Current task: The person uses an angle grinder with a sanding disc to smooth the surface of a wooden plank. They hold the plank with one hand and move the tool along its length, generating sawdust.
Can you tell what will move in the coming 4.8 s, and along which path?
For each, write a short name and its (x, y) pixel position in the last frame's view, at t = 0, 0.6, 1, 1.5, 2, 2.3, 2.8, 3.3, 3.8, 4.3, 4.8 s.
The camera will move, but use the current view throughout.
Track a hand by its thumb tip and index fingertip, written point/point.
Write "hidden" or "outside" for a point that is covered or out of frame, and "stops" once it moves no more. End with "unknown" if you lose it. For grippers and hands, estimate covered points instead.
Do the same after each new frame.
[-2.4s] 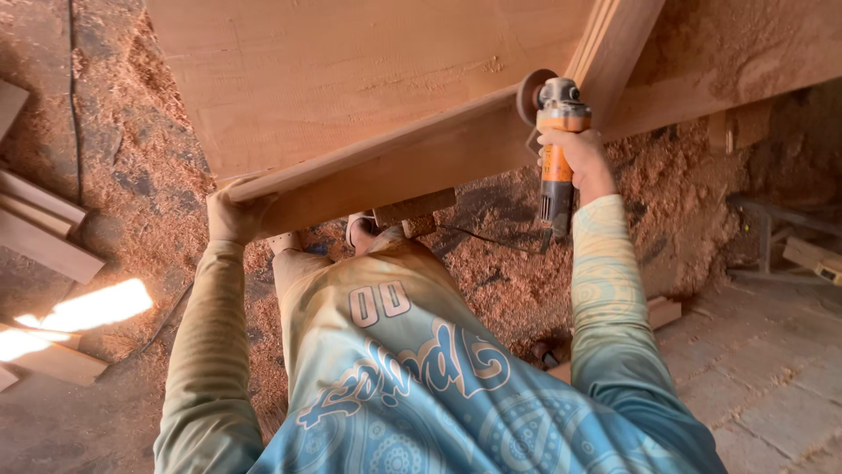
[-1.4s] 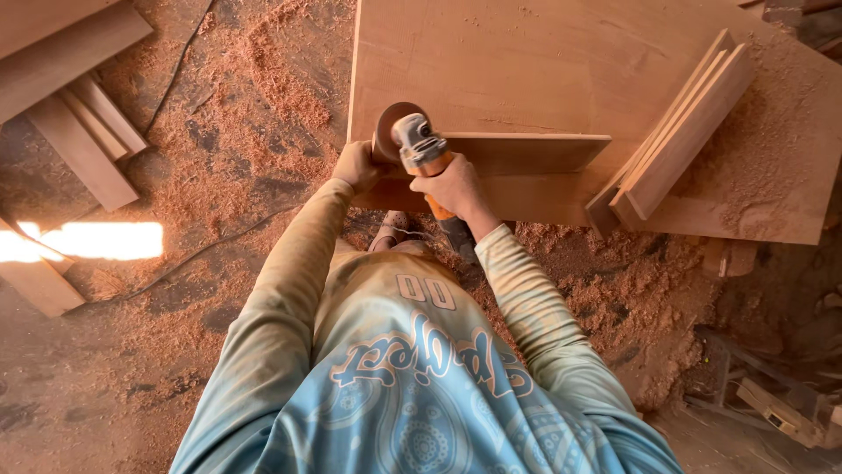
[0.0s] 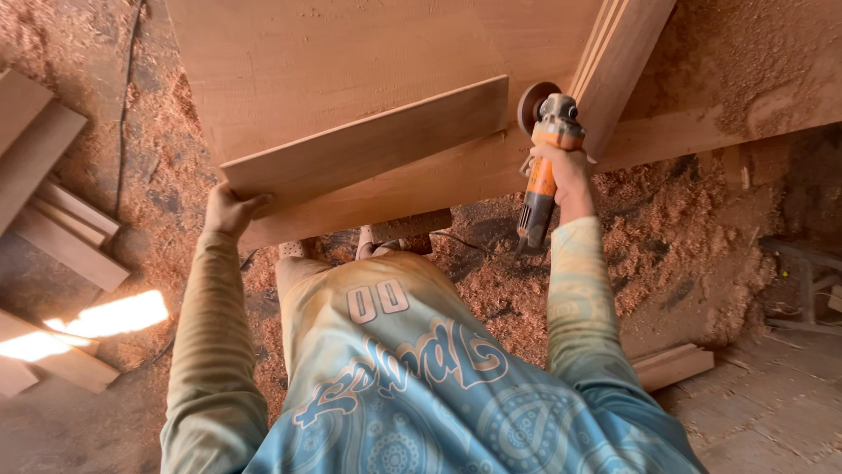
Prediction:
orange angle grinder with sanding disc: (547, 161) (421, 221) (351, 237) (355, 239) (400, 237) (382, 235) (300, 195) (358, 169) (448, 140) (528, 107) (555, 81)
light brown wooden plank: (368, 142) (402, 132) (391, 128) (390, 117) (378, 106) (369, 108) (367, 93) (368, 100) (380, 108) (392, 113) (398, 115)
left hand: (271, 195)/(266, 183) (289, 167)/(307, 172) (291, 160)/(310, 168) (283, 152)/(304, 161) (241, 160)/(243, 154) (276, 158)/(275, 139) (278, 171)/(274, 151) (275, 167)/(275, 149) (278, 167)/(281, 150) (286, 170)/(290, 154) (284, 173)/(290, 158)
right hand: (535, 150)/(540, 138) (406, 225)/(406, 203) (338, 249)/(347, 234) (339, 252)/(342, 233) (384, 243)/(387, 219) (364, 241)/(366, 217) (283, 214)/(295, 194) (344, 182)/(356, 170) (430, 146)/(436, 133) (507, 103)/(510, 91) (534, 77)/(539, 66)

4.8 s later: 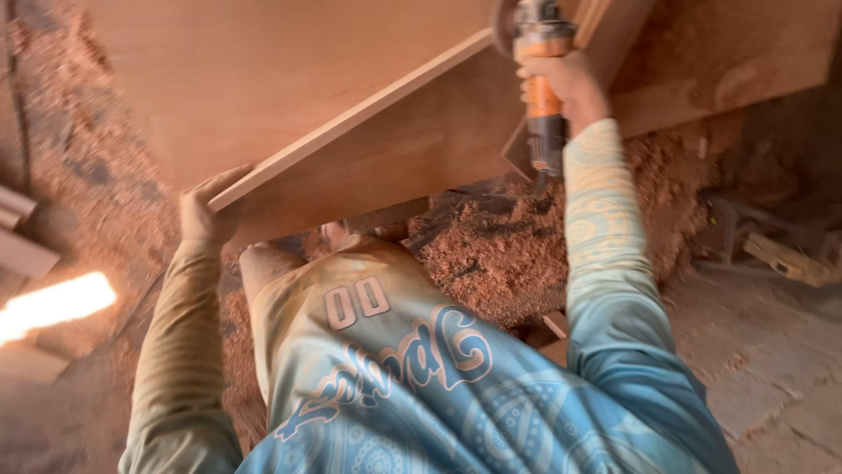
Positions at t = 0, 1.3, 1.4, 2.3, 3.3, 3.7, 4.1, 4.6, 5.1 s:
orange angle grinder with sanding disc: (542, 76) (268, 195) (260, 200) (420, 140) (512, 99) (435, 159) (327, 210) (309, 211) (413, 163)
light brown wooden plank: (368, 112) (334, 89) (335, 88) (347, 99) (355, 99) (353, 101) (354, 92) (349, 90) (350, 99)
left hand: (238, 186)/(244, 168) (243, 166)/(238, 152) (246, 168)/(237, 154) (230, 175)/(235, 150) (242, 180)/(238, 157) (249, 177)/(250, 151) (267, 164)/(262, 128) (270, 170)/(259, 129) (245, 174)/(246, 142)
right hand: (521, 73)/(524, 57) (256, 215)/(271, 195) (249, 219)/(264, 196) (401, 144)/(404, 130) (494, 93)/(494, 78) (413, 162)/(414, 147) (313, 226)/(317, 207) (298, 230)/(306, 219) (394, 170)/(398, 156)

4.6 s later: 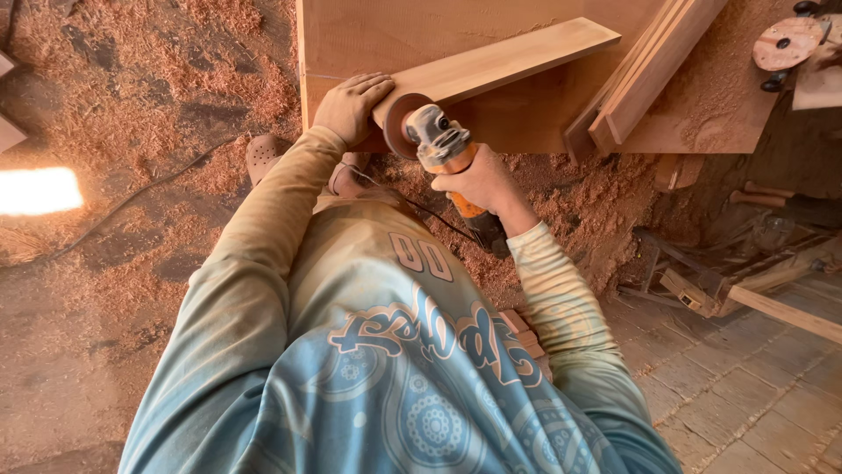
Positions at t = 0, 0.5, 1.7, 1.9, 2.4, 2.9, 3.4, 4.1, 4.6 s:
orange angle grinder with sanding disc: (450, 169) (538, 150) (583, 142) (525, 168) (442, 183) (468, 179) (591, 150) (646, 137) (562, 120)
light brown wooden plank: (493, 68) (497, 77) (485, 92) (488, 88) (486, 75) (488, 88) (496, 97) (480, 73) (99, 151)
left hand: (384, 119)/(390, 78) (371, 117)/(386, 86) (350, 133)/(373, 103) (364, 128)/(377, 91) (376, 132)/(382, 81) (367, 124)/(385, 87) (372, 125)/(393, 100) (369, 141)/(369, 129) (113, 288)/(103, 274)
right hand: (436, 184)/(440, 175) (521, 151)/(523, 141) (567, 140)/(566, 125) (509, 171)/(510, 160) (428, 197)/(435, 186) (457, 190)/(462, 171) (578, 143)/(583, 130) (648, 130)/(638, 116) (557, 122)/(548, 109)

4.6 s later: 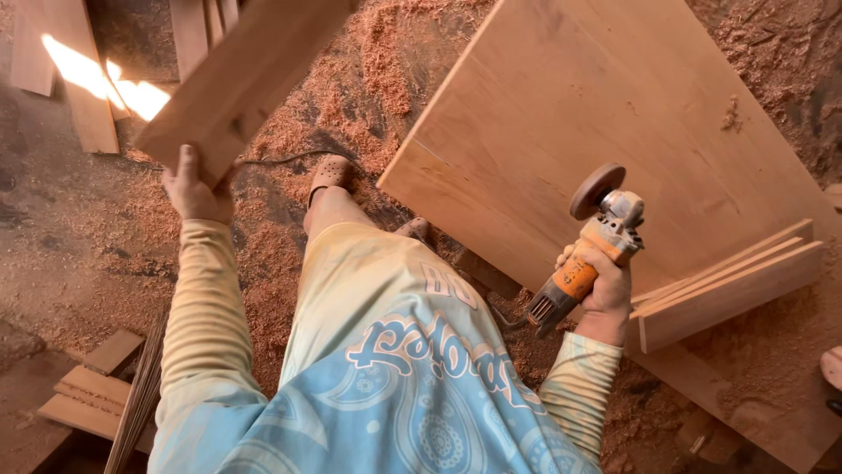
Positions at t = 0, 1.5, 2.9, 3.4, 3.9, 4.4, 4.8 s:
orange angle grinder with sanding disc: (589, 253) (542, 253) (588, 449) (604, 439) (529, 324) (465, 242) (445, 213)
light brown wooden plank: (257, 68) outside stops
dark reddish wooden plank: (733, 298) (733, 298) (726, 325) (629, 272) (473, 139) (487, 163) (487, 163)
left hand: (188, 144)/(191, 139) (302, 151)/(291, 157) (669, 316)/(663, 299) (548, 192)/(549, 196) (378, 62)/(360, 21) (349, 213)/(359, 190) (345, 219)/(348, 199)
right hand: (584, 251)/(583, 238) (529, 245)/(547, 229) (593, 441)/(600, 439) (607, 432)/(613, 426) (528, 313)/(537, 302) (457, 232)/(463, 224) (438, 202)/(440, 199)

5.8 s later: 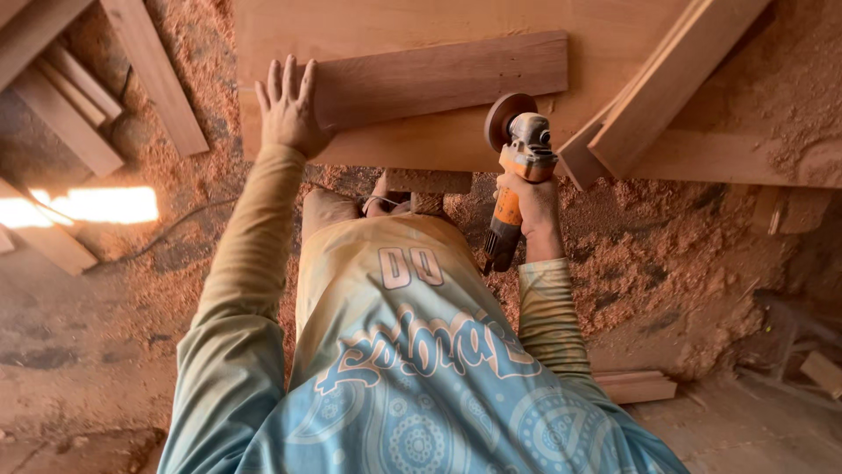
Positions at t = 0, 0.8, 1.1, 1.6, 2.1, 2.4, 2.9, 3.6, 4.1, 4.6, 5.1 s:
orange angle grinder with sanding disc: (517, 182) (553, 206) (511, 221) (416, 175) (450, 184) (516, 192) (478, 176) (371, 129) (469, 169) (527, 178) (476, 159)
dark reddish wooden plank: (434, 79) (436, 138) (394, 132) (376, 125) (377, 134) (376, 140) (381, 146) (385, 128) (378, 128) (381, 133) (390, 127)
left hand: (334, 129)/(307, 60) (342, 160)/(364, 122) (290, 135)/(323, 97) (257, 132)/(225, 81) (247, 126)/(233, 109) (248, 134)/(234, 110) (252, 138)/(237, 111) (244, 126)/(239, 110) (237, 126)/(229, 113) (242, 126)/(232, 112) (250, 126)/(240, 113)
right hand: (502, 177)/(507, 162) (545, 201)/(559, 186) (497, 213)/(508, 201) (398, 180)/(406, 164) (436, 182)/(444, 176) (507, 179)/(516, 172) (462, 166)/(471, 158) (356, 140)/(371, 138) (455, 170)/(464, 165) (515, 166)/(523, 159) (459, 154)/(466, 149)

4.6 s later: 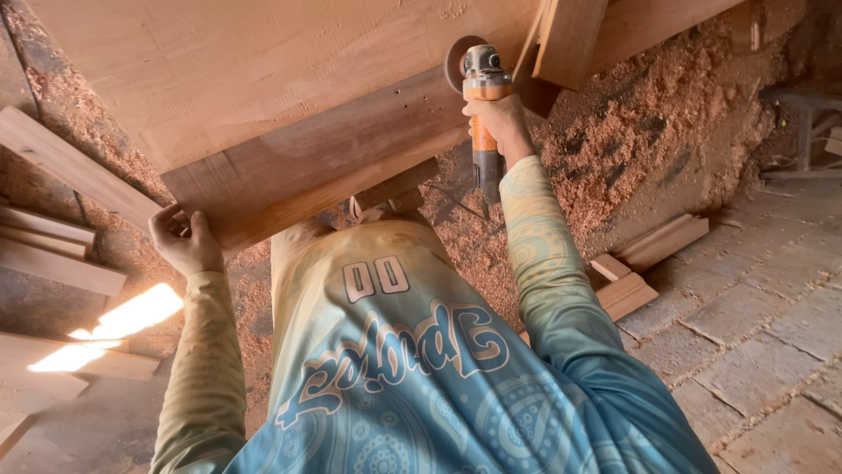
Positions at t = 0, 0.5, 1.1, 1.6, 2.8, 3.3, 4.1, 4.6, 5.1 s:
orange angle grinder with sanding disc: (484, 116) (425, 126) (461, 143) (443, 149) (448, 120) (456, 126) (386, 177) (296, 196) (300, 188)
dark reddish wooden plank: (322, 147) (323, 138) (319, 137) (326, 142) (328, 148) (339, 142) (308, 162) stops
left hand: (195, 215)/(178, 208) (202, 212)/(185, 205) (194, 209)/(177, 201) (197, 213)/(180, 205) (201, 214)/(183, 206) (217, 208)/(199, 203) (208, 218)/(204, 210) (241, 244)/(237, 237) (255, 255)/(252, 251)
right hand: (467, 110)/(471, 98) (406, 130)/(410, 121) (448, 144)/(454, 130) (425, 151)/(430, 139) (431, 118)/(435, 108) (441, 134)/(444, 122) (368, 176)/(372, 167) (278, 204)/(287, 195) (291, 199)/(299, 190)

